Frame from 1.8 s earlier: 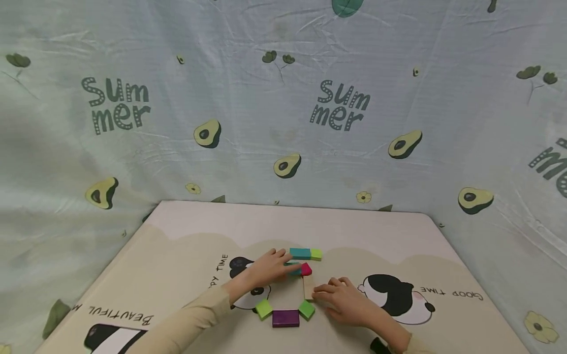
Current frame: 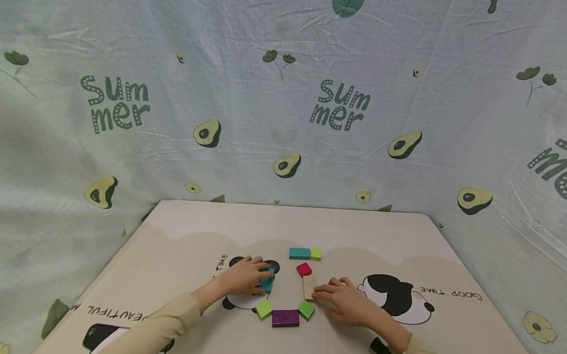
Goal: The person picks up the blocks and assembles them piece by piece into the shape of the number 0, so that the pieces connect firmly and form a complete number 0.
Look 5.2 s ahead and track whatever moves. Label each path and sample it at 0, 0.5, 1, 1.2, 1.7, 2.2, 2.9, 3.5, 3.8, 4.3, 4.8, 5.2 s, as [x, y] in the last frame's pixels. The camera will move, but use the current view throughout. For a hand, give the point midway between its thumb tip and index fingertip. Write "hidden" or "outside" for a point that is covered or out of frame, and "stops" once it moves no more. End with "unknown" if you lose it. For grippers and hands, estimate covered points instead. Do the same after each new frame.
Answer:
left hand: [266, 285] [261, 289] [260, 291] [261, 290] [261, 290] [261, 289] [269, 276] [290, 255] [299, 249] [314, 253] stops

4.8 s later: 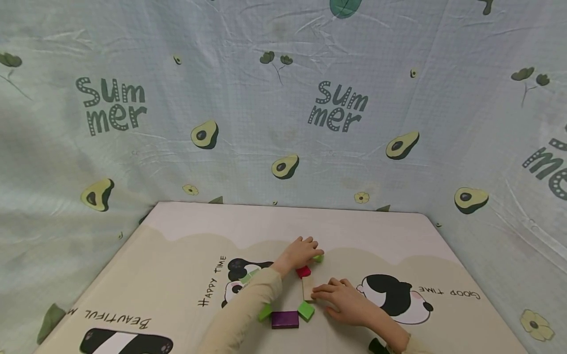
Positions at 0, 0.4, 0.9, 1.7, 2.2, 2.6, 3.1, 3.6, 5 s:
lime green square block: [318, 257] [319, 256] [317, 256] [295, 258] [275, 261] [269, 266] stops
left hand: [315, 257] [315, 255] [313, 255] [292, 261] [274, 265] [267, 269] stops

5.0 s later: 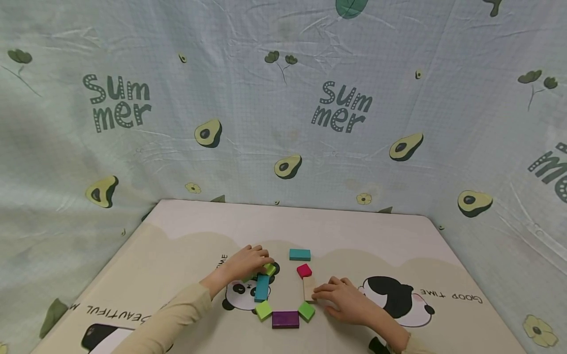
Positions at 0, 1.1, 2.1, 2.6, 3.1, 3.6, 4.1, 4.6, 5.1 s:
teal rectangular block: [299, 255] [299, 255] [299, 255] [301, 255] [297, 258] [291, 260] [287, 262] stops
left hand: [266, 268] [281, 260] [297, 256] [297, 255] [294, 257] [289, 261] [286, 263] stops

